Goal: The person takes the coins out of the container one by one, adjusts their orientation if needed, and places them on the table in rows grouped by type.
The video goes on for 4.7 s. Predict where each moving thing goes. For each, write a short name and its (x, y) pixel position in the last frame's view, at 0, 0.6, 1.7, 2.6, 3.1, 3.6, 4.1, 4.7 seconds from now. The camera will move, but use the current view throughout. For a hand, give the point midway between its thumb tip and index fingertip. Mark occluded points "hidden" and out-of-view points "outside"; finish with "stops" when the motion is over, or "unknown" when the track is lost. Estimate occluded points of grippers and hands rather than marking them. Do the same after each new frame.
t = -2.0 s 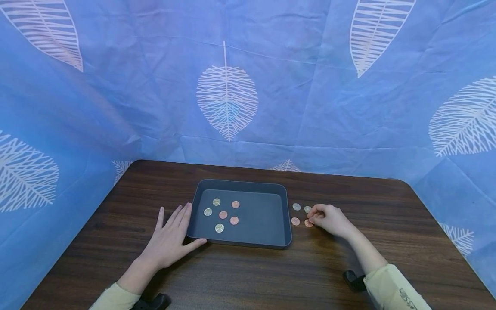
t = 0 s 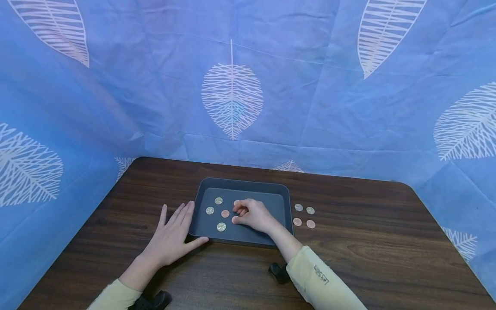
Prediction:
copper coin: (236, 220) (236, 219) (244, 209) (280, 202) (305, 206) (317, 210) (320, 215) (323, 222)
right hand: (238, 216) (237, 220) (249, 208) (285, 198) (310, 203) (322, 208) (326, 211) (327, 218)

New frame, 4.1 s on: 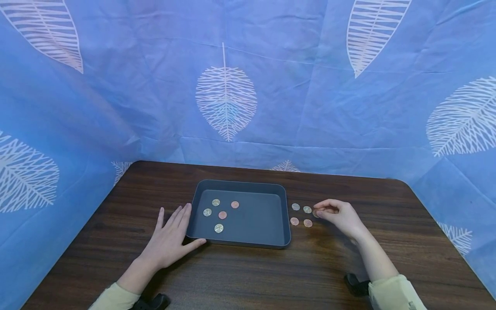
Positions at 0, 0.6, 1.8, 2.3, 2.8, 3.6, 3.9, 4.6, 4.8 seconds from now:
copper coin: (316, 214) (319, 221) (322, 225) stops
right hand: (321, 210) (323, 217) (325, 222) (325, 221) (325, 222) (325, 222) (325, 218) (290, 210) (273, 210)

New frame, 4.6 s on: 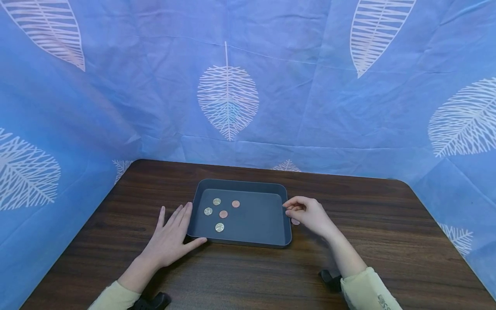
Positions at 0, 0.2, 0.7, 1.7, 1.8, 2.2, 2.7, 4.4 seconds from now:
gold coin: (220, 227) (220, 227) (220, 227) (219, 227) (219, 227) (220, 227) (220, 226) (289, 207)
right hand: (291, 209) (274, 209) (241, 211) (224, 226) (224, 226) (224, 228) (227, 226) (297, 205)

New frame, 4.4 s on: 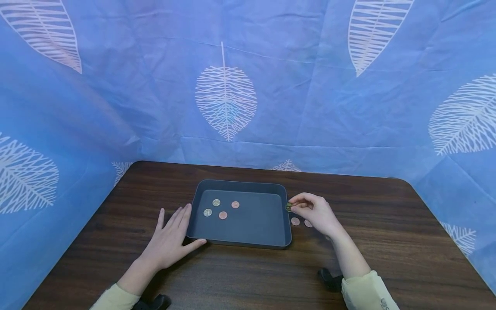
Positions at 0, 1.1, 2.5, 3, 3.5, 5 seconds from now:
gold coin: (288, 208) (319, 211) stops
right hand: (296, 206) (326, 208) (327, 211) (327, 210) (328, 210) (270, 200)

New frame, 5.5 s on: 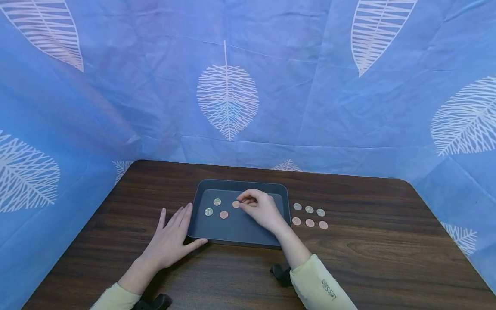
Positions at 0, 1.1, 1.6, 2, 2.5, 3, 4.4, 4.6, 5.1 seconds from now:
copper coin: (224, 214) (224, 215) (224, 214) (226, 213) (226, 214) (230, 207) (319, 209) (327, 214) (335, 222)
right hand: (245, 203) (226, 212) (227, 212) (230, 212) (229, 214) (235, 205) (324, 207) (332, 210) (341, 219)

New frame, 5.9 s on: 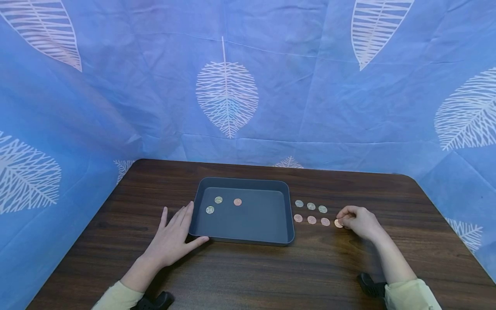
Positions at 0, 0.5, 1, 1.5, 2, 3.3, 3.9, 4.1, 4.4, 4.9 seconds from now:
gold coin: (210, 209) (210, 209) (210, 209) (210, 209) (210, 209) (210, 210) (210, 211) (210, 211) (208, 207) (224, 199)
right hand: (345, 220) (345, 220) (333, 207) (294, 194) (254, 195) (214, 210) (215, 212) (214, 211) (212, 208) (230, 198)

